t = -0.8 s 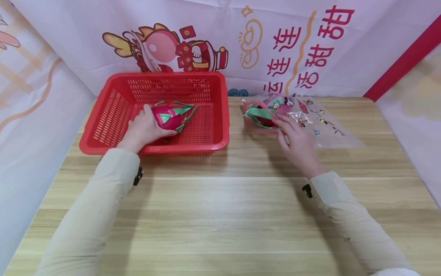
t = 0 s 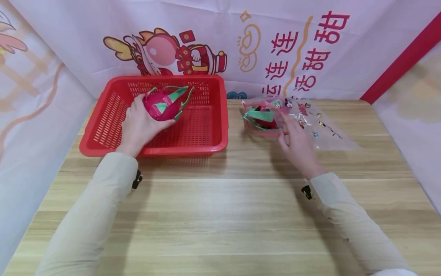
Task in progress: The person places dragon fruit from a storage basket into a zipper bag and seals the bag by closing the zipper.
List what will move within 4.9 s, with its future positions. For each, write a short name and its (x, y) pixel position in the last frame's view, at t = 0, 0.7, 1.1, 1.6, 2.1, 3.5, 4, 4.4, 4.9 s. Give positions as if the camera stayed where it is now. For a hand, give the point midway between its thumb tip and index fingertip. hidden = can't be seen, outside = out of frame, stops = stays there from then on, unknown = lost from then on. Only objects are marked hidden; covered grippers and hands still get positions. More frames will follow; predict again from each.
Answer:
pink dragon fruit with green leaves: (163, 104) (191, 95) (209, 97) (237, 110) (250, 117) (262, 112) stops
left hand: (156, 107) (183, 97) (201, 100) (228, 114) (243, 121) (256, 113) (255, 116) stops

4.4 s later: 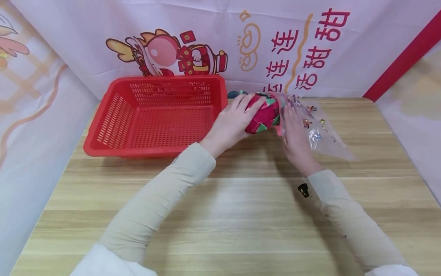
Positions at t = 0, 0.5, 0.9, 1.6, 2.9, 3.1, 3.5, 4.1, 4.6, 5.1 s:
right hand: (280, 114) (281, 115) (277, 114) (279, 110) (278, 113) (278, 115) (279, 110) (270, 113) (270, 116) (273, 119)

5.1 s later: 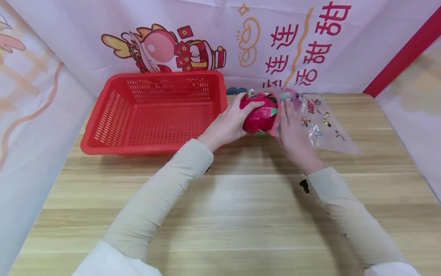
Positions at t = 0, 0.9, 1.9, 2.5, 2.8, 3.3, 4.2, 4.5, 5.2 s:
pink dragon fruit with green leaves: (260, 113) (262, 115) (263, 113) (268, 109) (267, 114) (270, 117) (272, 119) (273, 123) (276, 131)
clear printed zipper bag with red seal: (309, 120) (311, 120) (315, 119) (317, 118) (320, 121) (321, 124) stops
left hand: (255, 118) (257, 121) (258, 116) (262, 108) (262, 107) (263, 111) (268, 117) (268, 121) (269, 122)
right hand: (272, 115) (275, 101) (274, 109) (277, 112) (273, 113) (276, 121) (273, 125) (279, 128) (277, 134)

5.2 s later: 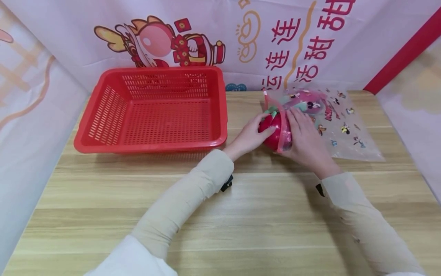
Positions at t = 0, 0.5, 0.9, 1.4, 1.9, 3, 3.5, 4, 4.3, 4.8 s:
pink dragon fruit with green leaves: (276, 130) (279, 132) (279, 131) (283, 127) (285, 129) (285, 129) (285, 129) (287, 122) (299, 109) (324, 108)
clear printed zipper bag with red seal: (320, 123) (320, 123) (319, 124) (320, 124) (319, 122) (319, 125) (319, 124) (317, 124) (317, 121) (310, 121)
right hand: (277, 132) (276, 134) (276, 132) (279, 124) (276, 124) (285, 122) (281, 129) (287, 121) (300, 108) (342, 86)

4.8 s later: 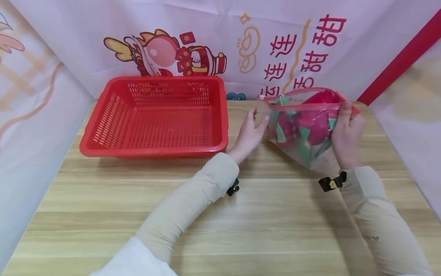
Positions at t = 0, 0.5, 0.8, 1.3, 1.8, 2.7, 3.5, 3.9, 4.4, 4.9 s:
pink dragon fruit with green leaves: (320, 117) (315, 123) (311, 122) (309, 127) (309, 128) (306, 132) (276, 164) stops
clear printed zipper bag with red seal: (307, 129) (298, 135) (294, 125) (292, 119) (289, 120) (282, 123) (269, 145) (266, 145) (265, 148) (269, 145)
left hand: (258, 111) (254, 108) (247, 98) (244, 86) (244, 84) (231, 86) (233, 93) stops
right hand: (336, 96) (337, 100) (337, 95) (354, 87) (348, 84) (334, 75) (242, 115) (252, 116) (246, 127) (258, 134)

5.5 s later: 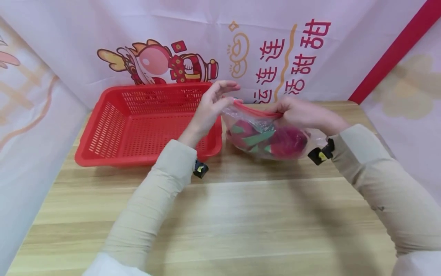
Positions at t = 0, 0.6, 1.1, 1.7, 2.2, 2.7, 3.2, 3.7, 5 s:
pink dragon fruit with green leaves: (287, 142) (293, 131) (286, 141) (286, 141) (286, 141) (286, 141) (286, 141) (286, 141) (287, 129)
left hand: (234, 93) (247, 106) (243, 103) (235, 95) (236, 100) (240, 104) (254, 116) (255, 112) (260, 106)
right hand: (263, 123) (264, 108) (251, 110) (241, 107) (239, 109) (258, 119) (255, 116) (258, 114) (275, 103)

